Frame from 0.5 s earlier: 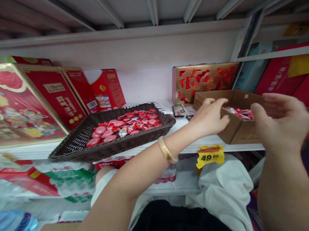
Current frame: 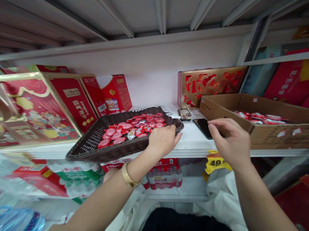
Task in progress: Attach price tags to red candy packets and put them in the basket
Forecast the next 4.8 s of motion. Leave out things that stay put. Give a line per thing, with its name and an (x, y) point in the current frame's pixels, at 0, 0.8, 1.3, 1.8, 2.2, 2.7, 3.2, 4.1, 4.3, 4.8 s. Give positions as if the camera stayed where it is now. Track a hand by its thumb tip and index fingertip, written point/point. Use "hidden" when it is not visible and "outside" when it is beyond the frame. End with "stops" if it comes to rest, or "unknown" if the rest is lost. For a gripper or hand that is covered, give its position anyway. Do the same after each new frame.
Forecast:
red candy packet: hidden hidden hidden (159, 118) (179, 143) (180, 150) (181, 152) (187, 153) (188, 154) (230, 135)
white barcode price tag: hidden (178, 125) (177, 124) (185, 126) (187, 139) (184, 146) (186, 150) (190, 151) (191, 152) (236, 134)
left hand: (180, 134)/(172, 134) (162, 120)/(162, 119) (167, 120)/(165, 117) (162, 127)/(167, 124) (181, 149)/(186, 145) (184, 149)/(188, 152) (188, 153)/(190, 153) (187, 154)/(184, 149) (189, 155)/(185, 150) (216, 145)/(212, 128)
right hand: (212, 125)/(209, 125) (185, 129)/(183, 127) (183, 125)/(180, 126) (192, 129)/(189, 129) (197, 140)/(194, 140) (194, 146)/(187, 147) (190, 148)/(188, 146) (198, 145)/(195, 151) (197, 146)/(196, 151) (243, 131)/(244, 130)

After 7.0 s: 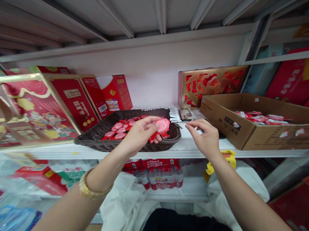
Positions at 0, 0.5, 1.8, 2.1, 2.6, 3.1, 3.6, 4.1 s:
red candy packet: (161, 127) (161, 128) (181, 156) (184, 160) (184, 163) (190, 162) (242, 127) hidden
white barcode price tag: (181, 124) (178, 129) (184, 156) (186, 158) (186, 162) (192, 160) (245, 122) hidden
left hand: (164, 125)/(163, 121) (161, 125)/(163, 122) (186, 157)/(187, 149) (187, 159)/(185, 153) (185, 160)/(185, 156) (190, 163)/(186, 157) (235, 138)/(230, 124) (198, 134)/(204, 132)
right hand: (187, 126)/(185, 126) (187, 130)/(187, 131) (201, 158)/(197, 142) (191, 157)/(190, 153) (192, 158)/(190, 156) (197, 157)/(195, 155) (256, 118)/(254, 116) (245, 113)/(244, 110)

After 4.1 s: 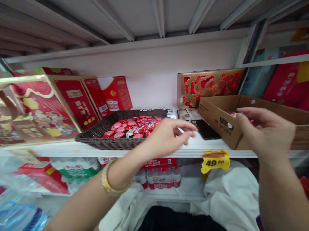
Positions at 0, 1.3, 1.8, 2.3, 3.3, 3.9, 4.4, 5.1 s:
red candy packet: hidden (157, 119) (171, 139) (172, 144) (178, 156) (179, 157) (226, 132) hidden
white barcode price tag: hidden (182, 122) (182, 139) (179, 146) (184, 156) (182, 156) (230, 132) hidden
left hand: (190, 134)/(197, 132) (160, 119)/(163, 118) (171, 139)/(171, 145) (175, 141)/(182, 140) (181, 154)/(184, 158) (179, 154)/(184, 155) (218, 131)/(217, 128) (161, 119)/(163, 119)
right hand: (236, 115)/(236, 111) (187, 127)/(187, 126) (190, 143)/(191, 142) (185, 150)/(184, 149) (185, 155)/(185, 152) (187, 154)/(186, 152) (237, 127)/(238, 125) (194, 118)/(192, 117)

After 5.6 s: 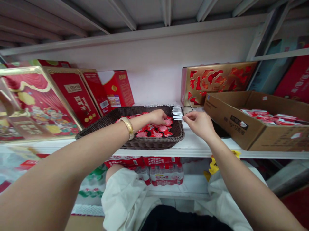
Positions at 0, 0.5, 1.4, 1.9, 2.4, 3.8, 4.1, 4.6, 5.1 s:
dark wicker basket: (132, 128) (132, 128) (132, 128) (132, 128) (132, 128) (132, 128) (132, 128) (132, 128) (139, 129)
red candy packet: hidden (163, 113) (186, 156) (186, 155) (188, 158) (251, 118) hidden hidden hidden
white barcode price tag: (178, 117) (181, 120) (189, 156) (190, 155) (192, 159) (256, 116) hidden hidden hidden
right hand: (184, 118)/(184, 120) (188, 121)/(187, 122) (199, 156)/(197, 156) (204, 151)/(204, 142) (199, 153)/(193, 150) (265, 112)/(262, 110) (292, 100)/(291, 95) (208, 124)/(206, 124) (184, 135)/(182, 132)

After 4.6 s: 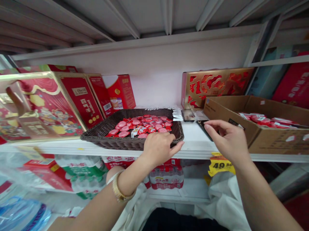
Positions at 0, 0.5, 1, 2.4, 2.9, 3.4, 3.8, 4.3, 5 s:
dark wicker basket: (134, 129) (141, 130) stops
red candy packet: hidden (160, 139) (162, 141) (193, 167) (194, 168) (194, 168) (195, 168) (242, 140) hidden
white barcode price tag: hidden (177, 130) (176, 130) (198, 166) (199, 168) (199, 168) (198, 168) (248, 137) hidden
left hand: (182, 144)/(171, 145) (157, 146)/(156, 153) (165, 140)/(160, 138) (200, 168)/(202, 158) (200, 166)/(198, 161) (200, 167)/(198, 161) (200, 166)/(200, 160) (231, 145)/(227, 138) (173, 134)/(177, 131)
right hand: (206, 126)/(205, 126) (183, 136)/(181, 134) (181, 132)/(179, 133) (208, 169)/(204, 168) (212, 172)/(209, 159) (207, 165)/(202, 160) (204, 166)/(203, 160) (260, 133)/(258, 128) (208, 127)/(208, 127)

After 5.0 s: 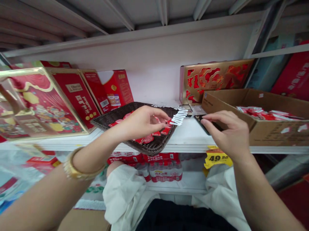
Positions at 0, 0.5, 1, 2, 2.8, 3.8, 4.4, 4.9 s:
red candy packet: hidden hidden hidden (179, 150) (180, 153) (187, 157) (211, 143) hidden
white barcode price tag: hidden (174, 123) (175, 120) (185, 148) (182, 150) (190, 157) (213, 141) hidden
left hand: (167, 128)/(171, 125) (156, 135)/(159, 131) unknown
right hand: (203, 121)/(203, 121) (179, 127)/(178, 125) (180, 121)/(178, 123) (194, 152)/(192, 149) (187, 164)/(181, 156) (199, 153)/(193, 143) (220, 139)/(220, 131) (256, 104)/(258, 95)

